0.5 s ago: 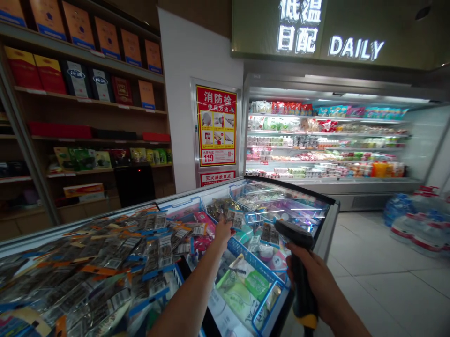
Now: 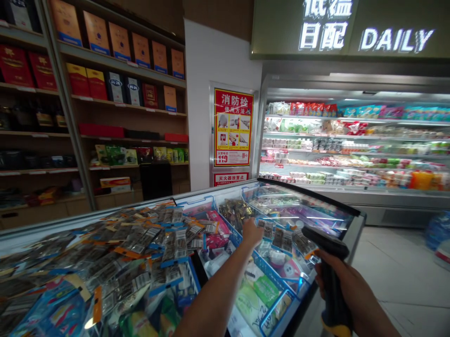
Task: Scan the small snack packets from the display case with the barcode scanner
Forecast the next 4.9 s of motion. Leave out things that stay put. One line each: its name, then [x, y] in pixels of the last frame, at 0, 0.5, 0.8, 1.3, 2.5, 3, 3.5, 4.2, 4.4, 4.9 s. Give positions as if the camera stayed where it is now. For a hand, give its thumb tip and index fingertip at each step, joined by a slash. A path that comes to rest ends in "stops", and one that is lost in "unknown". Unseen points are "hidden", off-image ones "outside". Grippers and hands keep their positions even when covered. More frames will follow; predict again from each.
black and yellow barcode scanner: [330, 270] [296, 269] [302, 270] [305, 273] [278, 264] [275, 266] [254, 269] [249, 266] [250, 262] [256, 259]
clear snack packet with orange trim: hidden [236, 234] [242, 233] [244, 228] [236, 232] [230, 219] [220, 207] stops
left hand: [261, 230]/[259, 224] [237, 234]/[241, 233] [249, 234]/[249, 224] [253, 237]/[252, 229] [238, 236]/[234, 211] [235, 226]/[232, 223] [224, 212]/[223, 210] stops
right hand: [317, 250]/[314, 256] [285, 253]/[286, 265] [288, 258]/[288, 264] [294, 257]/[292, 268] [270, 251]/[267, 261] [266, 252]/[262, 261] [245, 258]/[247, 276] [241, 254]/[244, 268] [242, 246]/[241, 259] [247, 239]/[246, 251]

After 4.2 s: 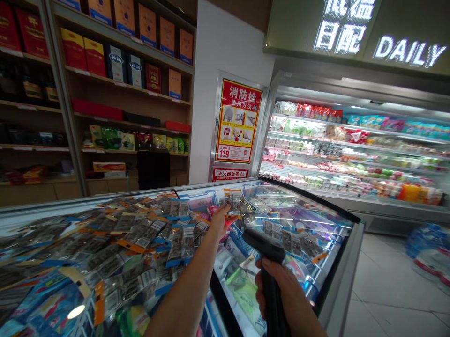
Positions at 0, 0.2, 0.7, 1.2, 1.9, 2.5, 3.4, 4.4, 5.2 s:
black and yellow barcode scanner: [269, 270] [271, 266] [277, 264] [329, 269] [368, 269] [321, 254] [311, 262] [332, 268] [301, 277]
clear snack packet with orange trim: [233, 203] [233, 204] [234, 205] [239, 215] [273, 230] [272, 231] [272, 231] [272, 231] hidden
clear snack packet with orange trim: hidden hidden hidden hidden hidden hidden [233, 243] [249, 252] [235, 217]
left hand: [230, 206]/[228, 205] [230, 206]/[230, 204] [230, 206]/[231, 206] [233, 214]/[235, 215] [269, 229]/[266, 225] [211, 224]/[208, 219] [229, 240]/[229, 236] [243, 238]/[253, 229] [231, 213]/[234, 212]
right hand: [261, 257]/[261, 271] [263, 249]/[259, 262] [268, 242]/[265, 254] [319, 244]/[314, 250] [354, 249]/[354, 255] [311, 237]/[311, 244] [300, 243]/[302, 251] [321, 247]/[316, 250] [292, 255]/[284, 260]

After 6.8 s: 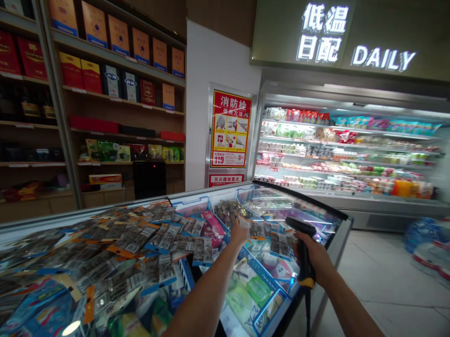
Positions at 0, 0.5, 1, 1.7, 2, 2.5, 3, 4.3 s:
black and yellow barcode scanner: [303, 247] [290, 251] [288, 260] [251, 273] [243, 277] [268, 265] [293, 250] [276, 262]
clear snack packet with blue trim: [202, 250] [204, 253] [211, 252] [213, 218] [211, 219] [211, 221] [237, 231] hidden
left hand: [246, 229]/[244, 220] [208, 233]/[214, 232] [222, 247]/[215, 240] [216, 219]/[213, 214] [214, 217]/[212, 213] [214, 218]/[212, 214] [235, 229]/[234, 224] [196, 245]/[197, 239]
right hand: [295, 231]/[295, 237] [283, 234]/[284, 243] [278, 241]/[280, 249] [242, 254]/[243, 268] [234, 261]/[235, 271] [256, 247]/[258, 264] [285, 234]/[284, 241] [268, 243]/[266, 248]

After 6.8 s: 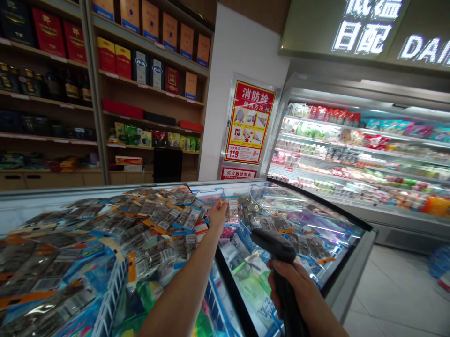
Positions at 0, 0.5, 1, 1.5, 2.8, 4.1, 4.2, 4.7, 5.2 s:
black and yellow barcode scanner: [281, 273] [281, 271] [280, 271] [280, 273] [276, 272] [307, 247] [312, 243] [313, 242] [299, 258]
clear snack packet with blue trim: [229, 209] [229, 209] [227, 210] [226, 211] [225, 210] [235, 215] [238, 217] [251, 225] hidden
right hand: [272, 257]/[266, 267] [272, 254]/[268, 265] [272, 253]/[265, 261] [272, 256]/[273, 280] [269, 254]/[265, 267] [297, 230]/[301, 241] [302, 229]/[304, 237] [305, 228]/[308, 237] [290, 240]/[287, 244]

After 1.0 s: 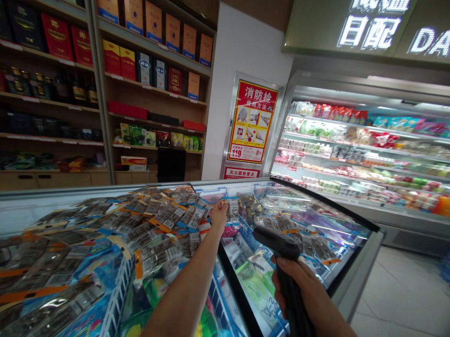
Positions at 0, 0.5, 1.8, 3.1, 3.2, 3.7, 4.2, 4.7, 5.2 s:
black and yellow barcode scanner: [284, 271] [284, 273] [281, 272] [311, 247] [316, 243] [318, 242] [303, 258] [287, 268] [270, 271]
clear snack packet with blue trim: [230, 210] [229, 210] [229, 210] [239, 214] [242, 216] [255, 225] hidden hidden hidden
clear snack packet with blue trim: hidden hidden hidden [217, 215] [217, 215] [217, 215] [225, 219] [233, 233] [226, 206]
left hand: [229, 203]/[228, 202] [228, 203]/[227, 202] [229, 202]/[227, 202] [238, 206]/[236, 206] unknown
right hand: [276, 253]/[270, 260] [277, 256]/[277, 280] [273, 253]/[269, 266] [302, 230]/[305, 241] [307, 229]/[309, 237] [309, 228]/[313, 237] [295, 239]/[291, 244] [279, 249]/[273, 251] [262, 253]/[258, 261]

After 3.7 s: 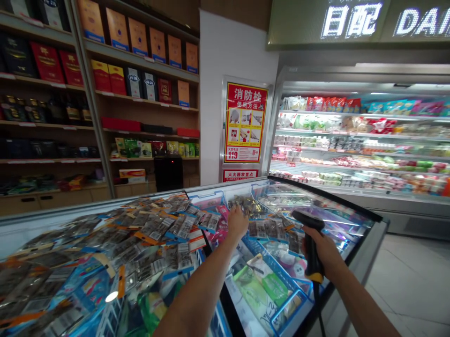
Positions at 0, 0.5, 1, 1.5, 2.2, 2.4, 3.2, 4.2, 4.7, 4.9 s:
black and yellow barcode scanner: [311, 242] [292, 261] [272, 274] [255, 278] [245, 263] [261, 259] [321, 244] [292, 261] [261, 276] [254, 275]
clear snack packet with blue trim: [209, 222] [216, 224] [225, 239] [215, 211] [212, 211] [212, 212] hidden hidden hidden hidden
clear snack packet with blue trim: hidden hidden hidden hidden hidden hidden [189, 235] [217, 216] stops
left hand: [245, 216]/[242, 206] [222, 224]/[219, 218] [230, 231]/[228, 230] [216, 205]/[215, 204] [214, 203]/[211, 203] [212, 203]/[211, 204] unknown
right hand: [301, 227]/[306, 236] [281, 242]/[280, 246] [263, 254]/[260, 255] [246, 259]/[245, 268] [237, 243]/[235, 255] [252, 238]/[251, 246] [313, 230]/[314, 234] [283, 241]/[281, 244] [253, 256]/[252, 266] [246, 256]/[244, 265]

